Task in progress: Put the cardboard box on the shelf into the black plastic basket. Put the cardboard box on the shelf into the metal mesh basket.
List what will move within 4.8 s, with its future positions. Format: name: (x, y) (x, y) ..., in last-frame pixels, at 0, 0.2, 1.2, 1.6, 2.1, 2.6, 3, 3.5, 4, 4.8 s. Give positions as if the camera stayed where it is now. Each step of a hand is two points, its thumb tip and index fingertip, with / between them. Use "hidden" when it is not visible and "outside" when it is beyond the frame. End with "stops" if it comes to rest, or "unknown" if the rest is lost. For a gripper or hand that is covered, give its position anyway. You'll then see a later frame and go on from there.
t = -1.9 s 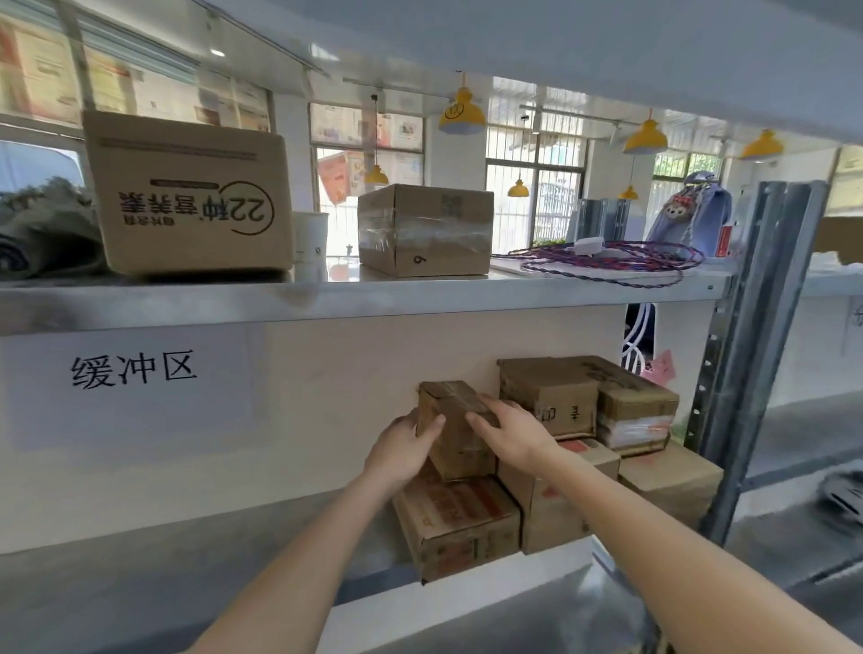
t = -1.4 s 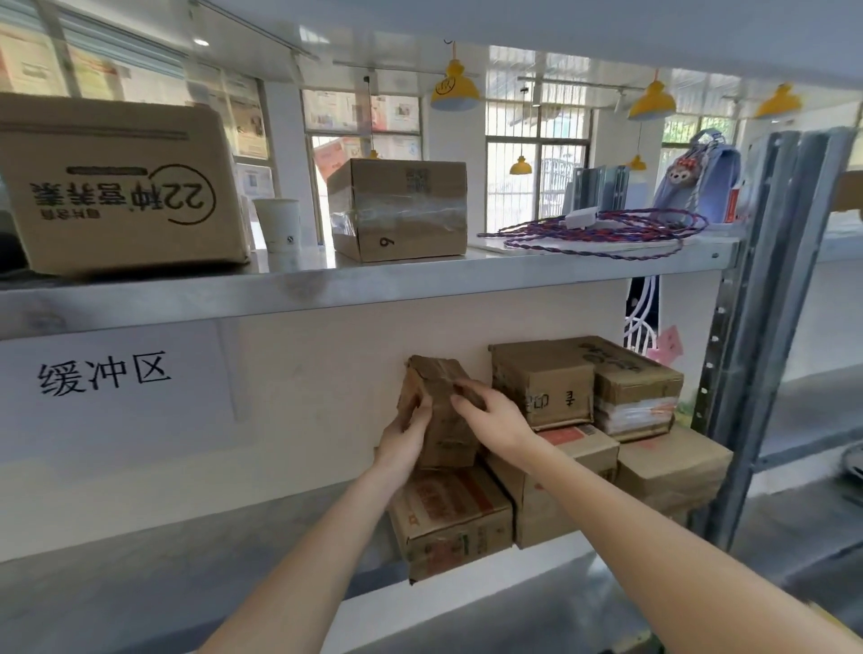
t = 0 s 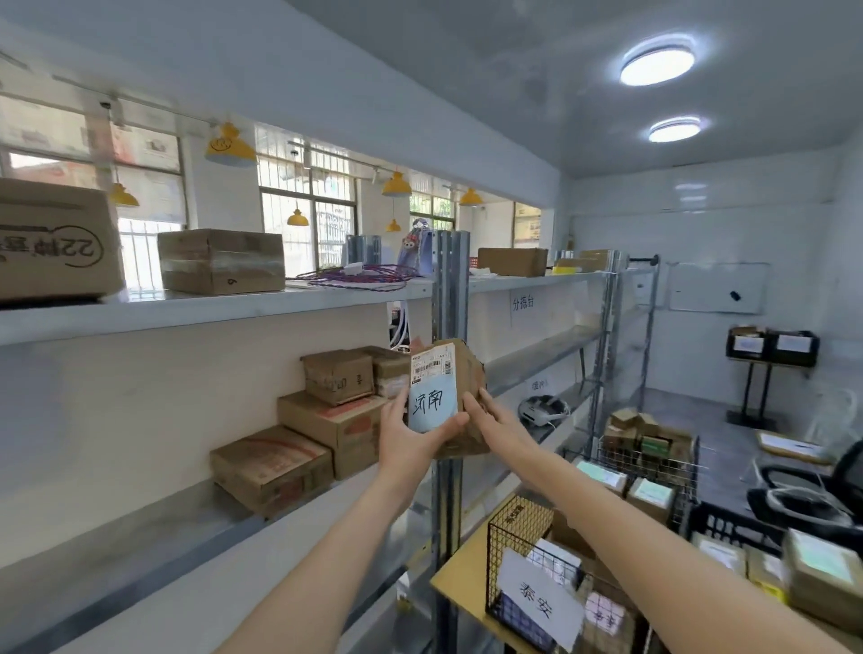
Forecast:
small cardboard box with blue note: (446, 395) (497, 399) (776, 475) (763, 500) (762, 537) stops
left hand: (471, 417)/(418, 380) (522, 429)/(482, 391) (777, 477)/(758, 457) (761, 488)/(740, 479) (757, 523)/(742, 517) (763, 528)/(747, 522) (761, 528)/(745, 522) (744, 489)/(723, 481) (626, 420)/(597, 396) (295, 434)/(252, 413)
right hand: (459, 392)/(475, 382) (517, 399)/(529, 391) (810, 477)/(793, 476) (789, 497)/(789, 498) (821, 563)/(841, 562) (819, 568)/(838, 558) (820, 570)/(838, 557) (809, 533)/(822, 521) (663, 433)/(658, 409) (349, 427)/(339, 396)

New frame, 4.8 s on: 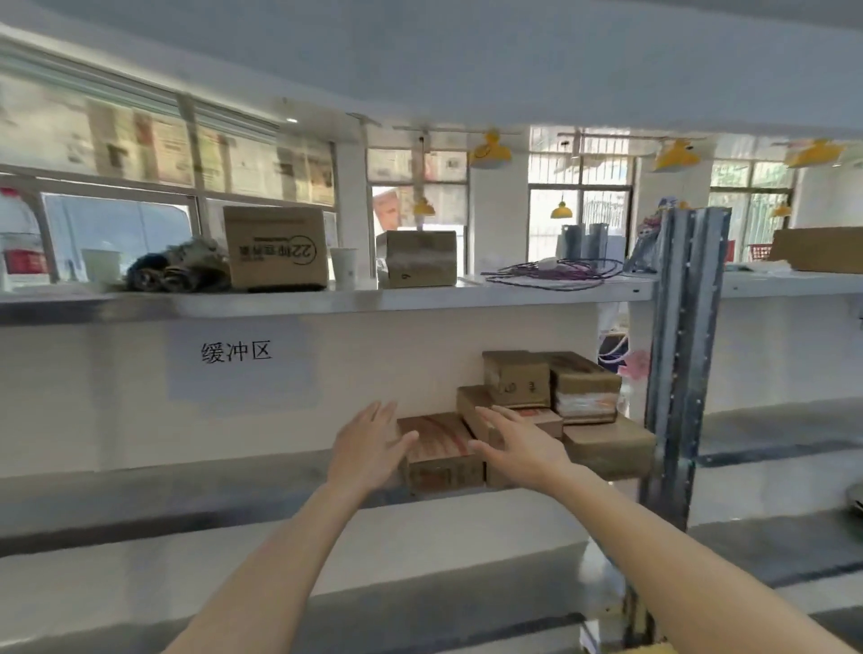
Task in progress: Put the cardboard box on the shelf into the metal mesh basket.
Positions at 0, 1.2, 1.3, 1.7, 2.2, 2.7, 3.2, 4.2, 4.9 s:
flat cardboard box with red stripe and green note: (440, 453) (424, 444) (423, 443) (403, 409) (341, 425) (309, 461) (486, 511) outside outside
left hand: (416, 428)/(393, 397) (412, 443)/(409, 438) (410, 442)/(404, 435) (394, 425)/(370, 409) (314, 438)/(326, 424) (305, 479)/(286, 455) (454, 508)/(436, 467) outside outside
right hand: (468, 438)/(476, 402) (421, 444)/(442, 428) (420, 443)/(441, 426) (410, 433)/(424, 403) (333, 440)/(349, 417) (351, 453)/(358, 418) (528, 528)/(558, 486) outside outside

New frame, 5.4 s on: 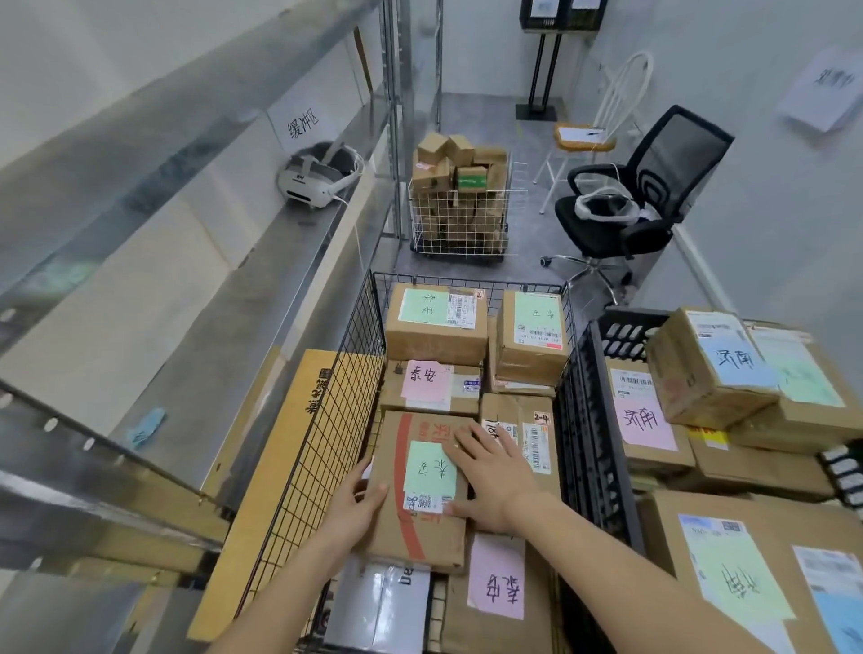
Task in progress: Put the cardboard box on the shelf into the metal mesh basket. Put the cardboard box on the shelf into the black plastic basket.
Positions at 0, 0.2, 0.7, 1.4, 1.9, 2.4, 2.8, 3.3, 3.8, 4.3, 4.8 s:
flat cardboard box with red stripe and green note: (417, 488) (409, 483) (410, 484) (401, 471) stops
left hand: (389, 482)/(373, 456) (378, 477)/(363, 451) (377, 477)/(362, 453) (369, 421)/(340, 379) unknown
right hand: (442, 500)/(445, 432) (434, 495)/(435, 434) (434, 489)/(433, 437) (430, 444)/(427, 378) outside/(17, 472) unknown

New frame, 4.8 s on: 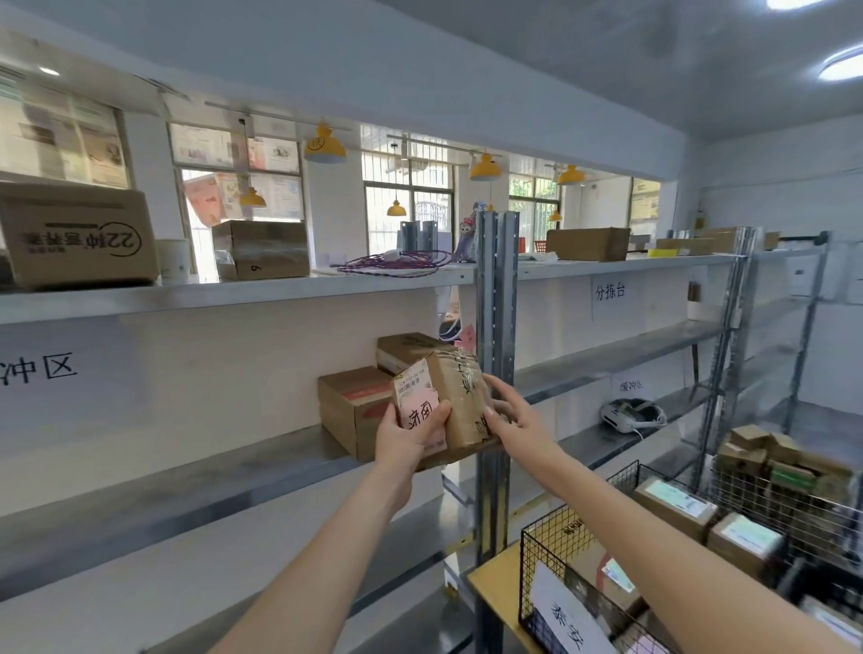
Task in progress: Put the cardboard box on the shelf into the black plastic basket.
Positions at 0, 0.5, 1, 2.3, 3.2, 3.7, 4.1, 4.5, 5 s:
small cardboard box with pink note: (442, 403) (463, 406) (599, 485) (841, 574) (844, 580) (838, 582) (839, 589) (837, 582) (839, 582)
left hand: (452, 403)/(417, 392) (443, 404)/(427, 378) (581, 477)/(560, 438) (828, 552)/(807, 534) (829, 559)/(819, 548) (824, 567)/(819, 542) (824, 569)/(817, 546) (836, 591)/(822, 555) (834, 587)/(825, 558)
right hand: (482, 408)/(479, 378) (484, 408)/(495, 392) (623, 490)/(634, 469) outside outside outside outside outside outside

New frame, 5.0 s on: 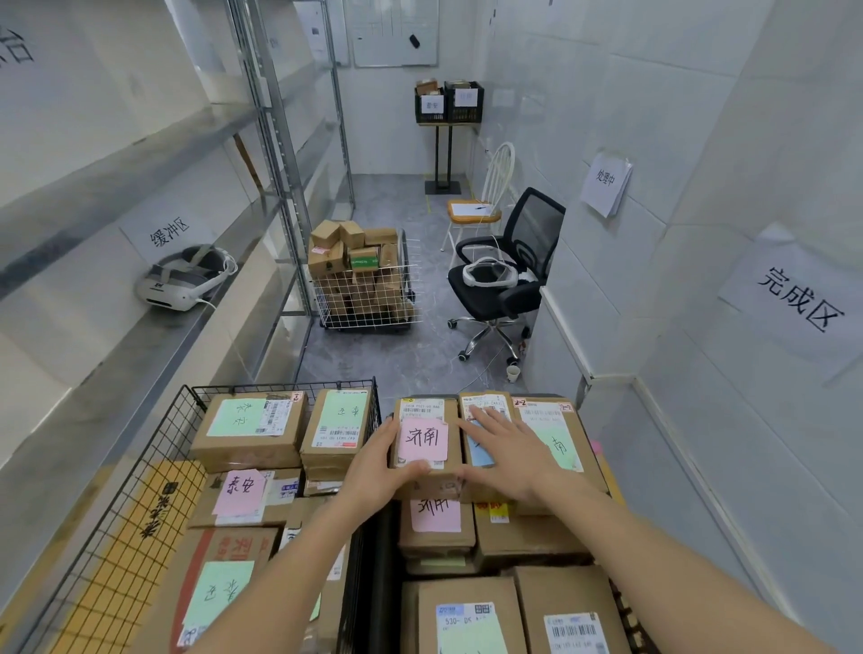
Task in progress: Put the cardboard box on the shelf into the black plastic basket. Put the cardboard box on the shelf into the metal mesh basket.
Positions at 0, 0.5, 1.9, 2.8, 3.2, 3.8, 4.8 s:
left hand: (426, 465)/(410, 422) (346, 467)/(301, 416) unknown
right hand: (456, 465)/(459, 413) (426, 471)/(415, 399) unknown

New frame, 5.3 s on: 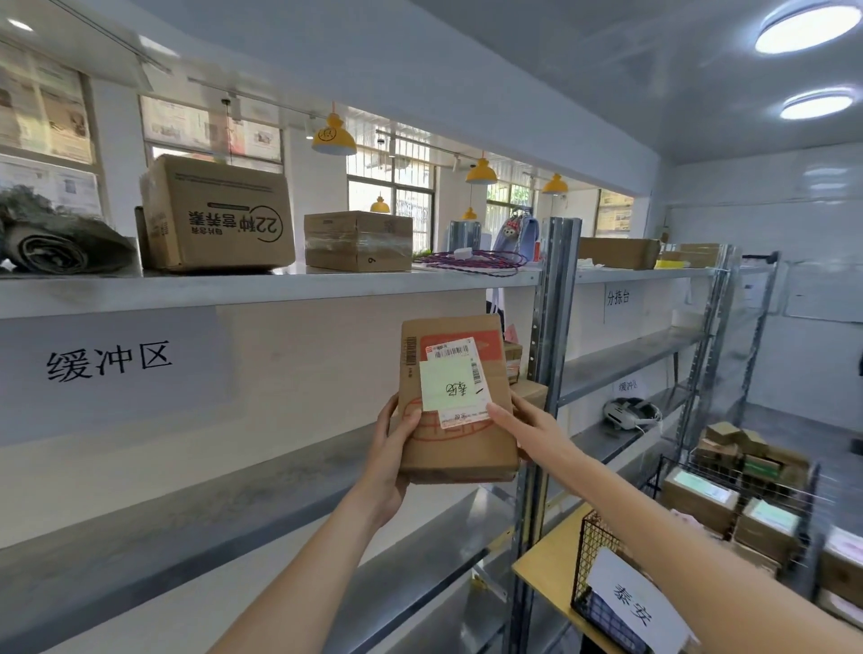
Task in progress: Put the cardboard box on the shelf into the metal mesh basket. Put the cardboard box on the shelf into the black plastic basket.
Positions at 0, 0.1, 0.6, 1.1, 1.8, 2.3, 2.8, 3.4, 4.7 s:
large cardboard box with red print: (456, 399) (483, 400) (664, 409) (731, 440) (680, 487) (682, 501) (682, 488) (687, 474) hidden
cardboard box with white tape and black print: (511, 361) (511, 361) (511, 361) (511, 361) (511, 361) (511, 361) (511, 361) (511, 361) (485, 355)
left hand: (425, 410)/(405, 396) (446, 409)/(427, 393) (618, 405)/(584, 394) (685, 433)/(665, 420) (667, 471)/(650, 476) (671, 491)/(659, 500) (666, 475)/(653, 468) (587, 396)/(570, 380) (487, 343)/(470, 347)
right hand: (487, 408)/(500, 385) (515, 408)/(526, 386) (687, 419)/(696, 390) (751, 454)/(761, 432) (700, 499)/(711, 490) (701, 516)/(711, 509) (702, 496)/(713, 493) (616, 408)/(616, 399) (505, 343)/(503, 337)

